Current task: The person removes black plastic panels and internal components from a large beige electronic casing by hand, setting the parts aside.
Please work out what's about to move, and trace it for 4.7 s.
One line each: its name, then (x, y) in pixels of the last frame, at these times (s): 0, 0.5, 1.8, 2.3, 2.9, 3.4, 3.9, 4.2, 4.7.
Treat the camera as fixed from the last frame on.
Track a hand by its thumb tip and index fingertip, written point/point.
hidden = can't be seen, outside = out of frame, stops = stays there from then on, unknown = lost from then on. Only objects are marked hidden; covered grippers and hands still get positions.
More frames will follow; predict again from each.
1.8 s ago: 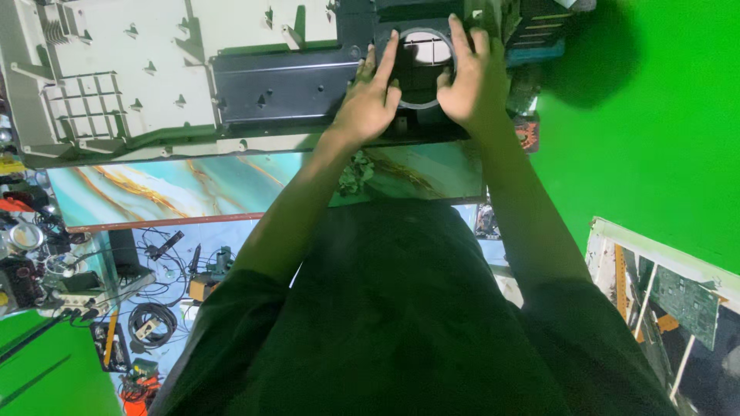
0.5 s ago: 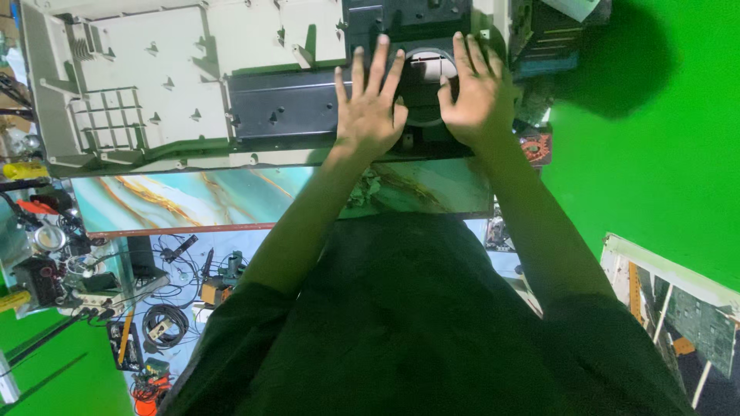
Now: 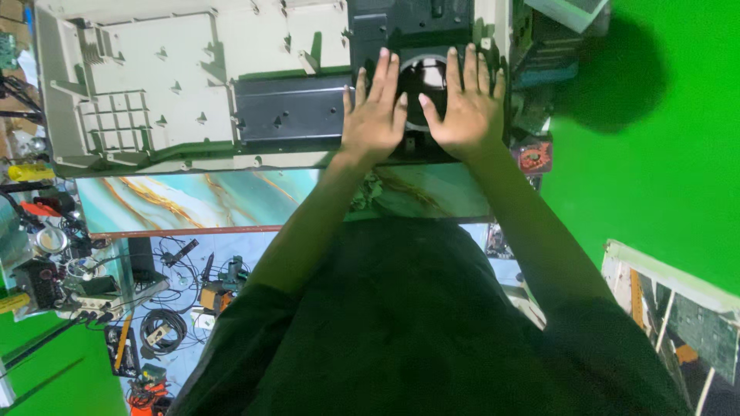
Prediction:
black plastic panel with round speaker opening: (372, 83) (370, 83) (367, 95) (363, 103) (366, 102) (370, 93) (374, 76) stops
left hand: (405, 96)/(395, 53) (348, 116)/(331, 80) (357, 121)/(310, 92) (311, 135)/(293, 106) (366, 152)/(365, 124) (368, 136)/(357, 108) (408, 130)/(390, 83) (404, 132)/(385, 84) (321, 146)/(316, 159)
right hand: (425, 97)/(455, 49) (441, 87)/(475, 46) (437, 101)/(460, 55) (442, 107)/(454, 78) (445, 108)/(452, 82) (441, 106)/(456, 65) (438, 113)/(460, 70) (435, 119)/(456, 78) (449, 140)/(452, 158)

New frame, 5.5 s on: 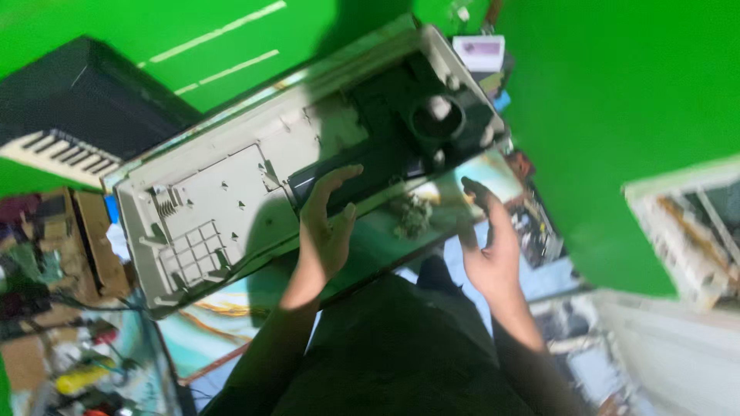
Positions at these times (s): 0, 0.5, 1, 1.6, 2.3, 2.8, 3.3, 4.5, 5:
left hand: (352, 207)/(351, 171) (486, 273)/(495, 230) (653, 414)/(670, 377) (700, 381)/(713, 344) outside outside outside outside outside
right hand: (464, 221)/(474, 186) (569, 344)/(604, 323) outside outside outside outside outside outside outside

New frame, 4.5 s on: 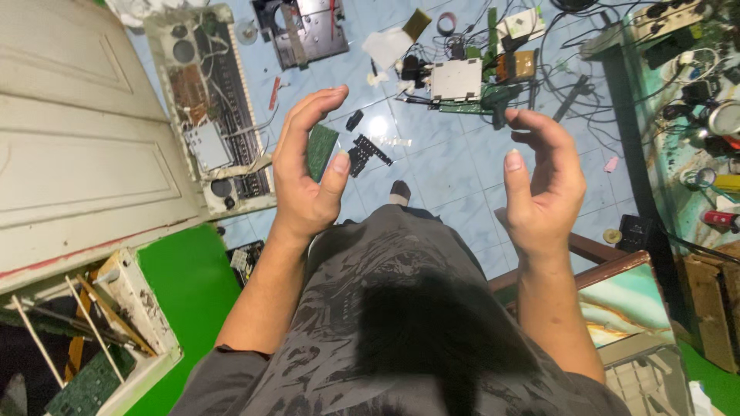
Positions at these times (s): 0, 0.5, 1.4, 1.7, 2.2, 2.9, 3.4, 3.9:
left hand: (347, 152)/(335, 99) (398, 79)/(383, 21) outside outside outside outside outside outside
right hand: (508, 154)/(524, 122) (589, 101)/(613, 58) outside outside outside outside outside outside

